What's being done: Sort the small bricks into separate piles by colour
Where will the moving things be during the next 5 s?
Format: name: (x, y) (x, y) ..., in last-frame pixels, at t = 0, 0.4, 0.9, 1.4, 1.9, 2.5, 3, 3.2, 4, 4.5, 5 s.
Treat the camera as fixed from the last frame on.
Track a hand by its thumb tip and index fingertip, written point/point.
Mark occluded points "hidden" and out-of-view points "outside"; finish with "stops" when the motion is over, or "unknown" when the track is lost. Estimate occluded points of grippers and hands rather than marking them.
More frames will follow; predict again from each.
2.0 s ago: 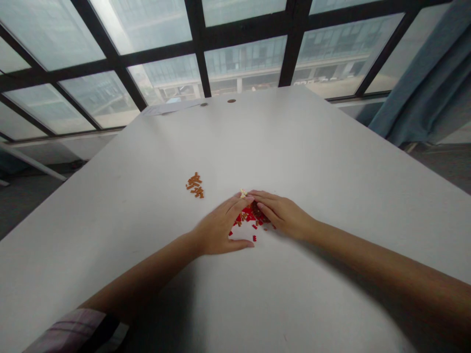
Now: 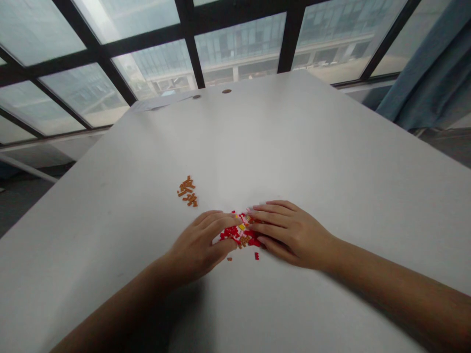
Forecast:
small brown brick: (230, 259) (230, 259) (230, 259) (230, 259) (226, 240) (192, 193) hidden hidden hidden hidden hidden
small brown brick: hidden (242, 245) (242, 245) (242, 245) (242, 245) (242, 245) (242, 245) (242, 246) (192, 192) hidden hidden
small brown brick: hidden hidden hidden hidden hidden hidden hidden hidden (246, 245) (243, 249) (213, 214)
left hand: (231, 241)/(237, 244) (228, 232)/(232, 232) (186, 195)/(187, 196) (220, 234)/(221, 237) (219, 234)/(223, 239) (188, 192)/(188, 192) (221, 226)/(225, 227) (238, 246)/(244, 246) (188, 192)/(189, 190) (242, 247)/(244, 245) (211, 211)/(211, 212)
right hand: (260, 238)/(245, 229) (258, 249)/(246, 244) (258, 241)/(248, 239) (259, 238)/(249, 235) (258, 239)/(248, 237) (259, 239)/(246, 236) (258, 238)/(248, 235) (258, 238)/(249, 235) (259, 236)/(248, 236) (263, 226)/(253, 221) (267, 219)/(257, 218)

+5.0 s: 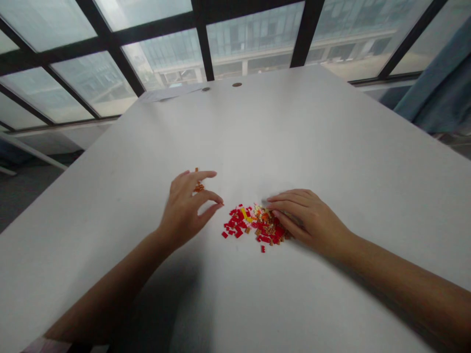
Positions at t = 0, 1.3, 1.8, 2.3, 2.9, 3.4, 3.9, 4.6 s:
small brown brick: hidden hidden hidden (249, 231) (205, 191) (211, 188) stops
left hand: (220, 201)/(219, 203) (248, 228)/(249, 228) (248, 231)/(249, 228) (246, 229)/(246, 227) (201, 189)/(200, 188) (249, 232)/(255, 229) (248, 232)/(249, 231) (250, 234)/(249, 230)
right hand: (276, 212)/(265, 211) (284, 217)/(271, 211) (291, 219)/(275, 211) (290, 220)/(275, 210) stops

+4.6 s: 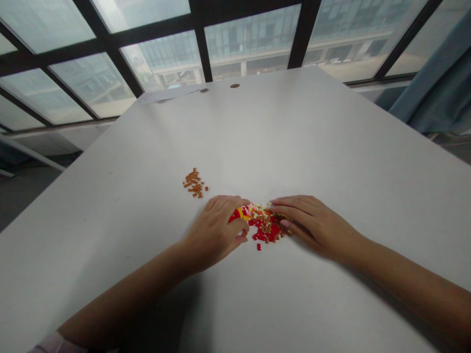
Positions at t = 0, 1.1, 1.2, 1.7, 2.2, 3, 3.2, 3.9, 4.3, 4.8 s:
left hand: (246, 233)/(245, 229) (202, 187)/(204, 182) (218, 203)/(222, 201) (223, 229)/(227, 222) (233, 223)/(236, 223) (233, 219)/(234, 220) (232, 219)/(234, 220) (241, 222)/(242, 218) (250, 229)/(248, 222) (241, 216)/(240, 216)
right hand: (282, 221)/(271, 211) (283, 222)/(268, 211) (284, 225)/(267, 216) (286, 219)/(268, 209) (282, 219)/(271, 218) (271, 217)/(270, 217) (273, 216)/(268, 216) (278, 219)/(269, 220) (271, 221)/(264, 224) (271, 222)/(265, 223)

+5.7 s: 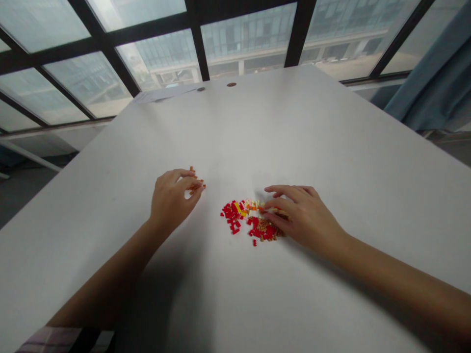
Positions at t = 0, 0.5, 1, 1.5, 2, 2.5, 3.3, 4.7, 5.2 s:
small brown brick: hidden hidden (248, 224) (195, 184) hidden hidden hidden hidden hidden
left hand: (200, 185)/(200, 186) (238, 215)/(236, 212) (246, 222)/(248, 220) (194, 182)/(192, 183) (197, 183)/(197, 184) (207, 190)/(208, 193) (229, 211)/(230, 214) (232, 213)/(234, 215) (255, 225)/(254, 221)
right hand: (266, 211)/(264, 211) (261, 213)/(257, 213) (255, 223)/(249, 219) (270, 217)/(262, 219) (267, 217)/(261, 218) (267, 218)/(259, 217) (266, 220)/(264, 220) (266, 218)/(263, 220) (260, 221)/(257, 223)

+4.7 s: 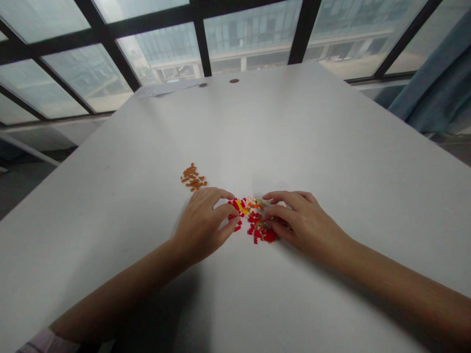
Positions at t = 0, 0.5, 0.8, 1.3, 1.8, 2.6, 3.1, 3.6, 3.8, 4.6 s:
small brown brick: hidden hidden (256, 227) (187, 179) hidden hidden hidden hidden hidden hidden
left hand: (234, 213)/(236, 215) (258, 226)/(256, 221) (254, 225)/(254, 224) (185, 178)/(184, 179) (191, 179)/(191, 178) (189, 170)/(190, 168) (190, 176)/(191, 176) (188, 172)/(187, 173) (196, 176)/(196, 176) (228, 208)/(228, 211)
right hand: (269, 218)/(265, 220) (263, 222)/(259, 224) (262, 222)/(257, 223) (274, 215)/(265, 214) (273, 214)/(265, 213) (275, 215)/(266, 215) (275, 216)/(266, 214) (271, 221)/(266, 224) (265, 226)/(258, 228) (269, 221)/(263, 221)

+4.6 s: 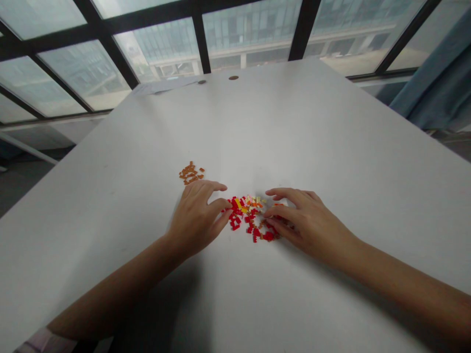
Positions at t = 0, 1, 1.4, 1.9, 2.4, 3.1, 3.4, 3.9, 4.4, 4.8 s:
small brown brick: hidden hidden hidden hidden hidden hidden (256, 232) (215, 186) hidden hidden
left hand: (227, 206)/(228, 210) (239, 216)/(239, 217) (241, 217)/(241, 220) (254, 225)/(254, 226) (243, 215)/(245, 219) (211, 193)/(212, 194) (253, 232)/(252, 233) (211, 187)/(212, 189) (190, 176)/(188, 173) (201, 185)/(192, 165)
right hand: (269, 220)/(264, 220) (268, 217)/(262, 219) (269, 219)/(267, 222) (264, 222)/(259, 219) (264, 220)/(260, 221) (271, 217)/(262, 222) (263, 228)/(262, 229) (278, 210)/(269, 211) (292, 215)/(287, 220) (291, 223)/(283, 227)

